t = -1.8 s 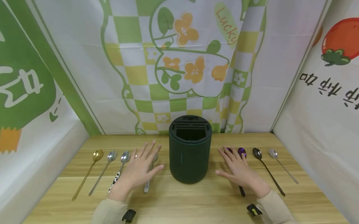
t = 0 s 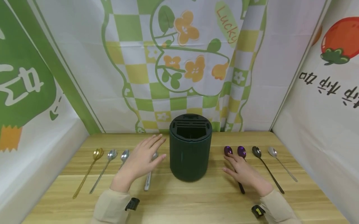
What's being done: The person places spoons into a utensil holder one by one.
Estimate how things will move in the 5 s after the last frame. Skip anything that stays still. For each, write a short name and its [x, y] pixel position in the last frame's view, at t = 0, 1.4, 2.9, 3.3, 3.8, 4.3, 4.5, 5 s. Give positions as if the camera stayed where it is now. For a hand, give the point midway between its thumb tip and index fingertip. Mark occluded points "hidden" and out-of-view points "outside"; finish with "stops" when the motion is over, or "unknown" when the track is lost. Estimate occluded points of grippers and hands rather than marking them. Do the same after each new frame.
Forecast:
left hand: [161, 145] [163, 135] [175, 132] stops
right hand: [218, 161] [226, 162] stops

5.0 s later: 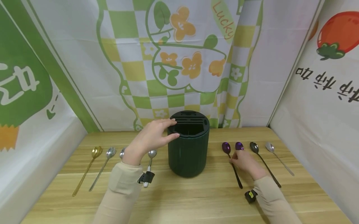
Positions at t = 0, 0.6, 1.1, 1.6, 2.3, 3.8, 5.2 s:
purple long-handled spoon: [233, 165] [233, 165] [233, 165] [233, 166] [232, 165] [230, 163] [227, 152]
right hand: [225, 159] [226, 159] [226, 160] [226, 160] [224, 160] [225, 157] [221, 144]

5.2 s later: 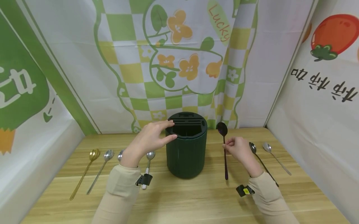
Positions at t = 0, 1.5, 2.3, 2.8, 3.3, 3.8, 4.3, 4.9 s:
purple long-handled spoon: [225, 152] [222, 139] [222, 128] [220, 119] [217, 112] [215, 106] [211, 101] [205, 101]
right hand: [219, 145] [217, 132] [216, 122] [215, 114] [212, 108] [209, 103] [205, 98] [200, 98]

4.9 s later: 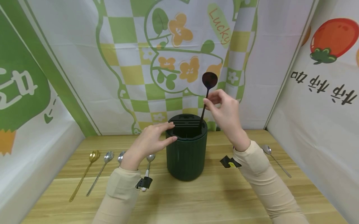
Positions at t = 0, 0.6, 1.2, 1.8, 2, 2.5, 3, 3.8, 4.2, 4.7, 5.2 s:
purple long-handled spoon: [205, 103] [202, 106] [202, 110] [202, 113] [201, 114] [201, 117] [201, 118] [184, 122] stops
right hand: [200, 100] [198, 102] [197, 106] [197, 111] [196, 112] [195, 115] [195, 118] [205, 122] [214, 127] [222, 134] [227, 141]

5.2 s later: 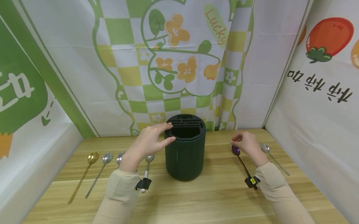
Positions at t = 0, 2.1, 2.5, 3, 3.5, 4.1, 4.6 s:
right hand: [226, 141] [235, 159] [234, 160] [235, 159] [235, 157] [232, 157] [230, 155]

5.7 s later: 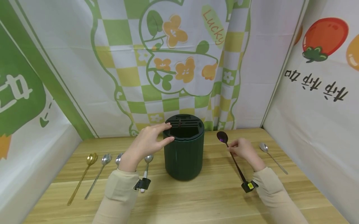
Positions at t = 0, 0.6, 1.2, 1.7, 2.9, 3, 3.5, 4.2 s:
purple long-handled spoon: [233, 157] [230, 153] [228, 149] [226, 145] [217, 133] [216, 132] [212, 128] [204, 122]
right hand: [222, 148] [220, 144] [219, 139] [218, 135] [209, 124] [208, 123] [204, 119] [197, 114]

